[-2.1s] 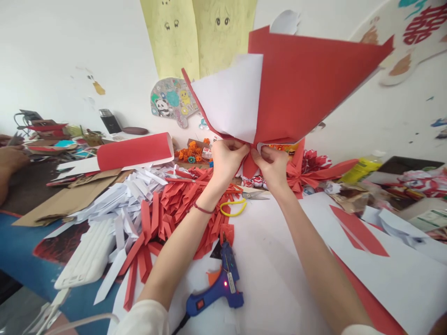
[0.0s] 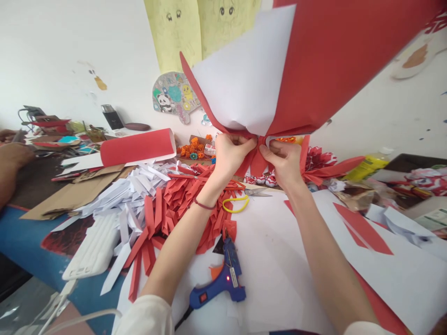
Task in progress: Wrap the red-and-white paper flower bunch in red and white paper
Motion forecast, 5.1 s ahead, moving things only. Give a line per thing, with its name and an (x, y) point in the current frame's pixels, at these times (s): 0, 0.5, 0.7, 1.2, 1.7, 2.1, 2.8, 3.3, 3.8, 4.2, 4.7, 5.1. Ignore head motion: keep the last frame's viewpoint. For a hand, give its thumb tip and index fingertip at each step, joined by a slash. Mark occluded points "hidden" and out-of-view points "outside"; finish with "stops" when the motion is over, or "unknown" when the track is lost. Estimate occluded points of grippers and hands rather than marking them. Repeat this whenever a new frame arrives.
red-and-white paper flower bouquet with wrapping: (276, 79) (283, 95) (280, 111) (296, 111) (281, 102) (268, 84) (272, 78) (284, 90) (283, 79) (283, 68) (287, 66) (288, 75)
left hand: (257, 139)/(244, 153) (257, 141)/(248, 146) (260, 143)/(246, 149) (265, 151)/(255, 153) (257, 143)/(249, 154) (256, 138)/(237, 153) (255, 140)/(237, 154) (260, 140)/(253, 139) (261, 137)/(252, 147) (261, 132)/(239, 152) (260, 132)/(250, 155) (258, 134)/(249, 154)
right hand: (259, 146)/(280, 159) (261, 148)/(278, 161) (262, 149)/(271, 159) (260, 158)/(263, 147) unknown

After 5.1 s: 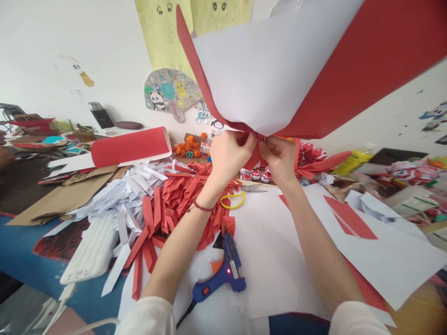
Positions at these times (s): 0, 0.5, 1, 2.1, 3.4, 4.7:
red-and-white paper flower bouquet with wrapping: (283, 74) (278, 79) (271, 78) (255, 77) (269, 84) (266, 89)
right hand: (258, 141)/(276, 157) (256, 140)/(273, 155) (256, 142)/(265, 152) (264, 133)/(259, 140) (258, 142)/(275, 157) (256, 141)/(260, 151)

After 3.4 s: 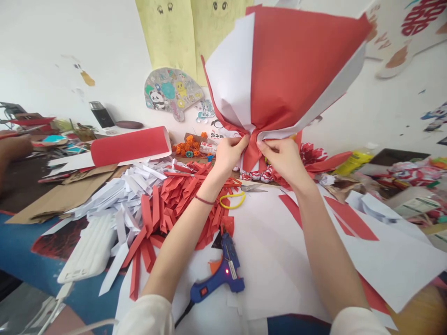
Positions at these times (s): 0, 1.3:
left hand: (253, 133)/(238, 153) (255, 139)/(252, 151)
right hand: (257, 141)/(275, 157) (256, 140)/(260, 150)

